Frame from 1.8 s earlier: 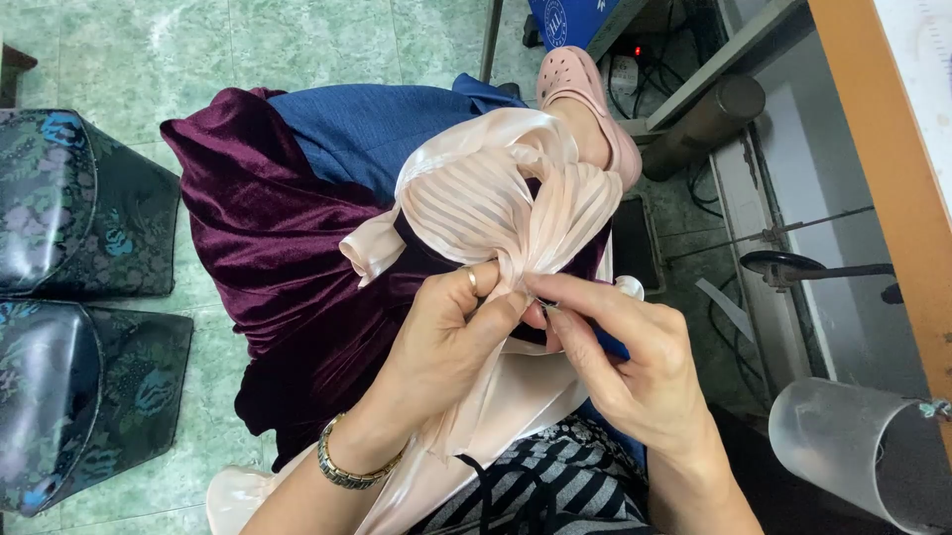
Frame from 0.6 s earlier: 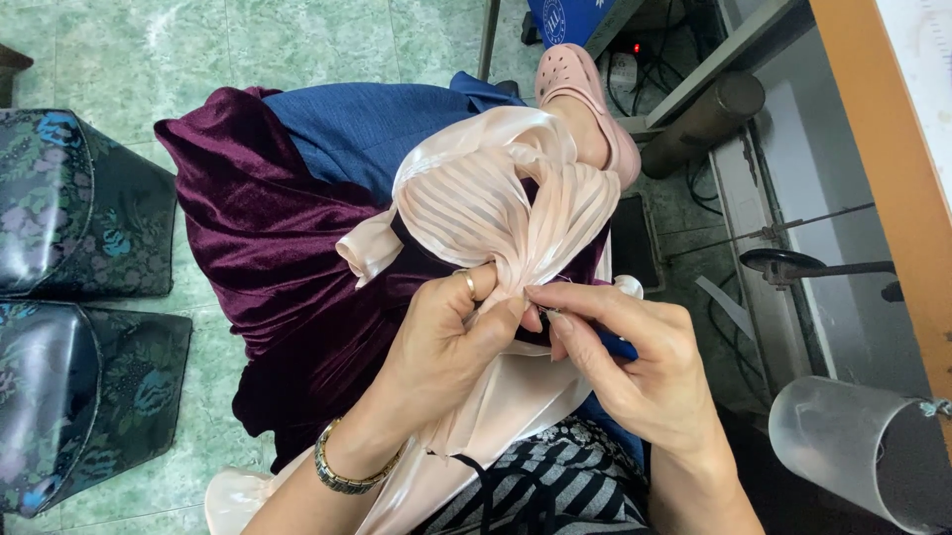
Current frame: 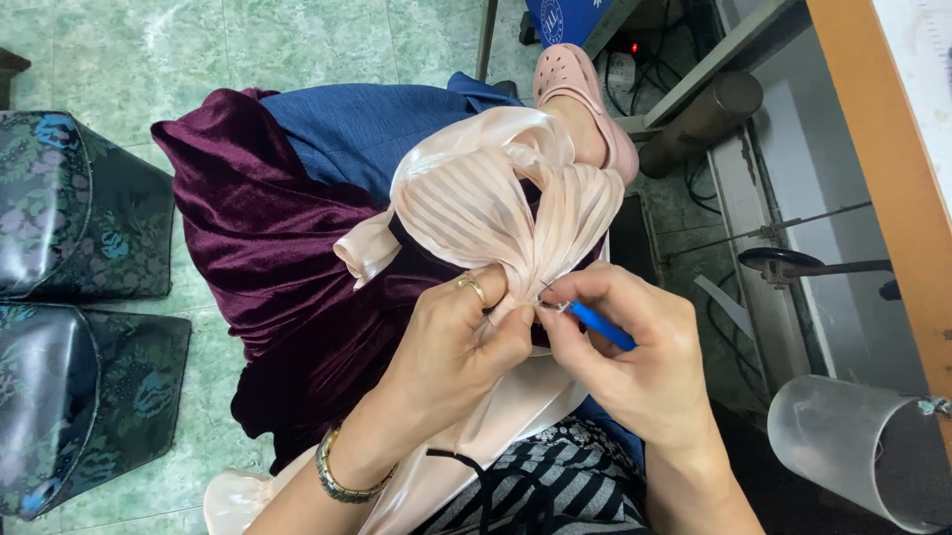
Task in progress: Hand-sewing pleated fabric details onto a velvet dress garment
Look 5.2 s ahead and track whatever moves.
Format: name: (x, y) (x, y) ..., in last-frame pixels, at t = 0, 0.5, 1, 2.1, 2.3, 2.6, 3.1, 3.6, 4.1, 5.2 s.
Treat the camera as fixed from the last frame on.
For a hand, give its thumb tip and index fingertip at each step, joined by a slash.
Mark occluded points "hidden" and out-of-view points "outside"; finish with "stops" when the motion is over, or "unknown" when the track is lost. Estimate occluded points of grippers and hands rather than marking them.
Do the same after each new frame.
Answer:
burgundy velvet dress with pink pleated bow: (405, 269) (405, 271) (408, 269) (416, 268) (422, 270) (413, 277) (392, 284) (393, 277) (391, 281) (378, 278)
blue seam ripper: (592, 320) (586, 309) (575, 289) hidden outside outside stops
red and blue thread snips: hidden hidden hidden outside outside outside outside (927, 46) outside (582, 329)
left hand: (524, 309)/(490, 329) (526, 309)/(498, 329) (513, 304)/(502, 323) (528, 288)/(545, 315) (532, 300)/(552, 325) (523, 301)/(545, 323) (505, 310)/(529, 329) (505, 308)/(529, 330) (507, 316)/(526, 337) (494, 303)/(520, 323)
right hand: (547, 311)/(552, 309) (557, 314)/(556, 310) (542, 299)/(539, 299) outside outside outside outside outside outside (568, 332)/(566, 278)

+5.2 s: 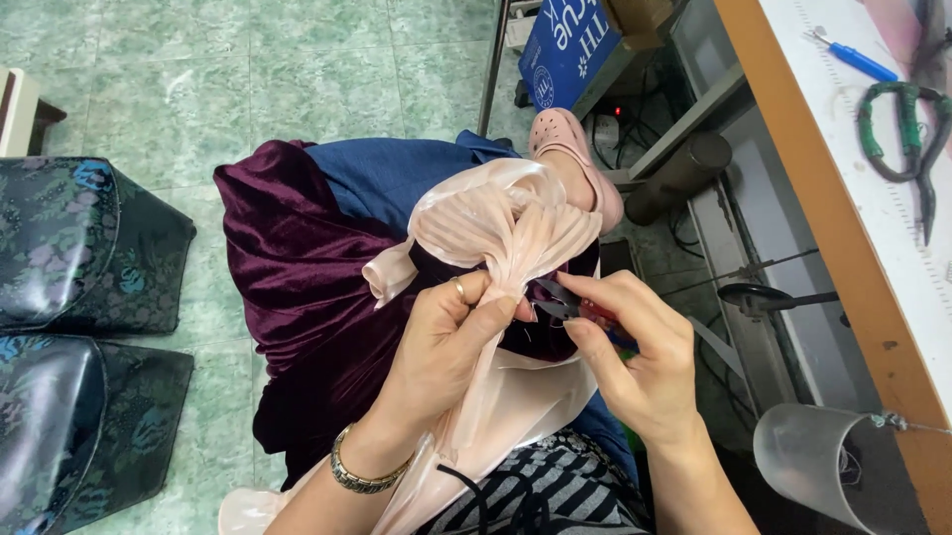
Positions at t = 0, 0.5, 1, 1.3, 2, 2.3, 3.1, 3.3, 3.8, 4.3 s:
red and blue thread snips: (580, 309) (555, 310) (548, 307) (547, 309) (553, 311) (563, 314) (595, 297) (617, 310) (621, 307) hidden
left hand: (512, 297)/(531, 316) (517, 297)/(537, 312) (519, 298)/(537, 317) (525, 301)/(540, 319) (523, 308)/(540, 319) (525, 309)/(538, 322) (522, 309)/(537, 322) (525, 313)/(536, 324) (529, 316)/(530, 331) (526, 308)/(511, 342)
right hand: (569, 318)/(567, 279) (545, 313)/(538, 280) (548, 311)/(536, 288) (550, 310)/(539, 292) (548, 313)/(539, 298) (537, 319)/(534, 299) (592, 294)/(580, 283) (573, 305)/(573, 284) (596, 292)/(592, 291) (949, 225)/(945, 230)

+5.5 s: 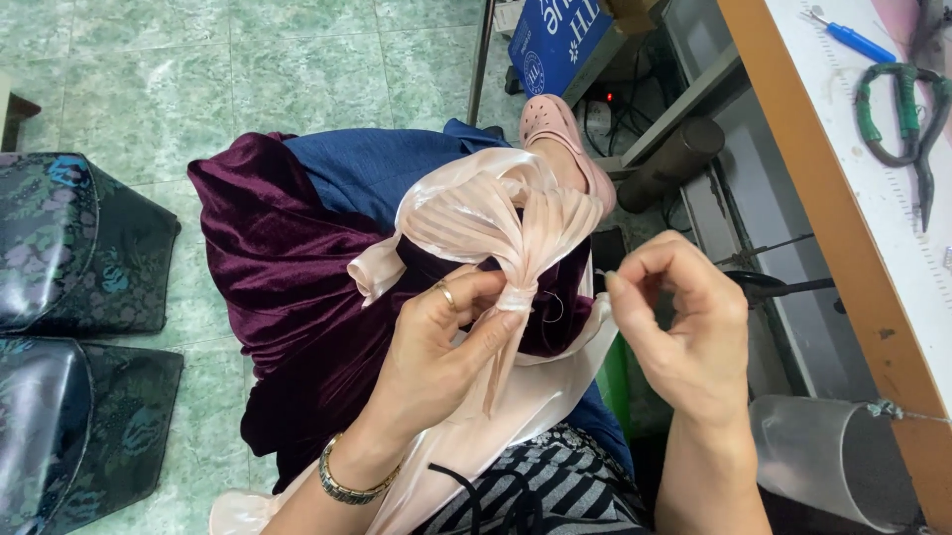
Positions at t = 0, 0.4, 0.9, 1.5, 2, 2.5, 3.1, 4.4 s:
left hand: (517, 315)/(516, 283) (511, 303)/(519, 280) (507, 297)/(508, 303) (515, 307)/(520, 308) (520, 326)/(511, 300) (521, 313)/(529, 301) (521, 318)/(519, 317) (496, 299)/(516, 310)
right hand: (611, 278)/(622, 292) (549, 308)/(544, 292) (536, 292)/(526, 303) (551, 255)/(551, 278) (559, 255)/(560, 278) (545, 267)/(545, 294) (552, 260)/(550, 286) (862, 50)/(847, 24)

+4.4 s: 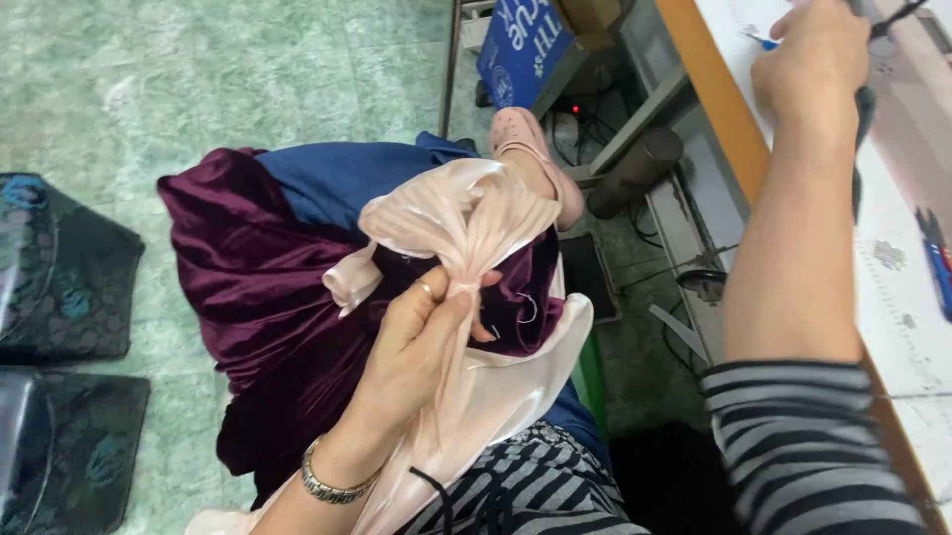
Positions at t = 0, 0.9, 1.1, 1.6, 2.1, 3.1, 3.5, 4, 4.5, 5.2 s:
blue seam ripper: (769, 45) (543, 270) (547, 265) (552, 266) (547, 269) (534, 325) (536, 326) (546, 273) (542, 330) (537, 328)
left hand: (466, 294)/(486, 304) (476, 300)/(473, 281) (480, 307)/(475, 285) (492, 297)/(482, 300) (489, 298)/(482, 297) (472, 292)/(467, 315) (476, 296)/(472, 312) (476, 303)/(468, 315) (472, 303)/(462, 306) (470, 304)/(463, 303)
right hand: (788, 63)/(774, 40) (492, 266)/(502, 290) (491, 264)/(513, 292) (490, 261)/(513, 297) (490, 261)/(511, 295) (499, 310)/(479, 277) (498, 305)/(482, 281) (546, 280)/(530, 261) (507, 311)/(486, 286) (498, 315)/(485, 291)

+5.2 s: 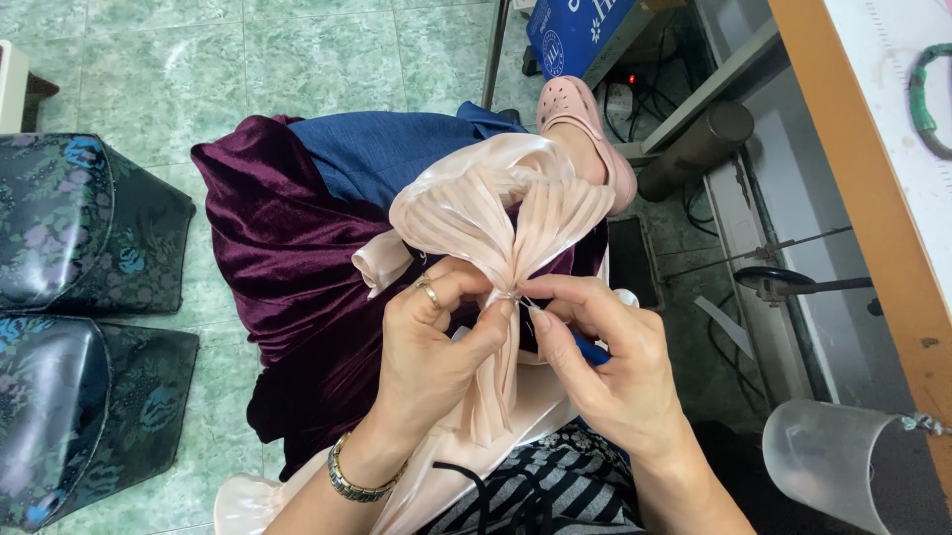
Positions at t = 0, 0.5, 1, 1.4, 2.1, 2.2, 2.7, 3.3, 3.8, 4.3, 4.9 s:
blue seam ripper: (585, 343) (585, 340) (591, 337) (596, 313) (623, 288) (605, 296) (593, 293) (591, 270) (597, 266) (583, 274) (593, 279)
left hand: (507, 301)/(499, 300) (517, 309)/(509, 306) (522, 311)/(518, 310) (520, 306)/(516, 306) (509, 303)/(502, 291) (509, 303)/(500, 290) (507, 300)/(498, 297) (522, 303)/(531, 287) (518, 301)/(533, 287) (520, 306)/(506, 292) (512, 300)/(503, 283)
right hand: (538, 319)/(525, 290) (539, 313)/(532, 293) (547, 313)/(533, 292) (563, 294)/(558, 281) (573, 272)/(580, 274) (554, 283)/(559, 285) (544, 284)/(548, 285) (545, 262)/(585, 311) (547, 255)/(587, 306) (534, 258)/(551, 303) (543, 260)/(560, 311)

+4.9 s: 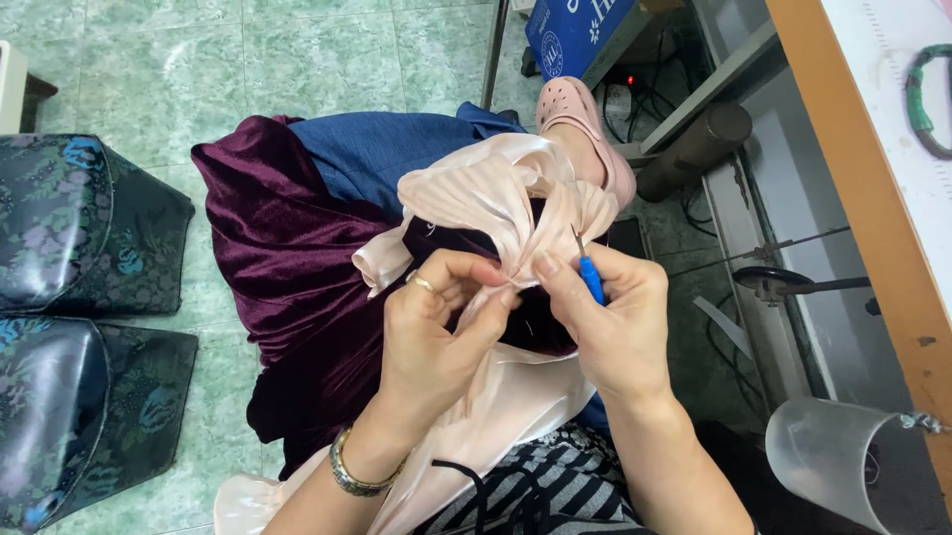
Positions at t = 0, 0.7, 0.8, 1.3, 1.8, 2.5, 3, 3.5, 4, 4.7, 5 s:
blue seam ripper: (589, 275) (578, 298) (578, 300) (587, 275) (580, 326) (588, 316) (564, 304) (624, 284) (601, 260) (605, 250) (586, 246)
left hand: (508, 296)/(499, 279) (502, 296)/(498, 291) (504, 300)/(500, 292) (509, 305)/(503, 297) (501, 293)/(494, 289) (503, 303)/(500, 296) (507, 290)/(504, 290) (493, 287)/(490, 284) (503, 296)/(500, 295) (510, 297)/(497, 266) (519, 300)/(526, 284)
right hand: (540, 256)/(557, 307) (528, 275)/(540, 331) (528, 277)/(540, 333) (550, 253)/(552, 295) (540, 295)/(511, 274) (547, 288)/(518, 284) (519, 285)/(521, 278) (576, 275)/(572, 307) (545, 252)/(567, 285) (559, 237)/(572, 264) (586, 239)/(567, 241)

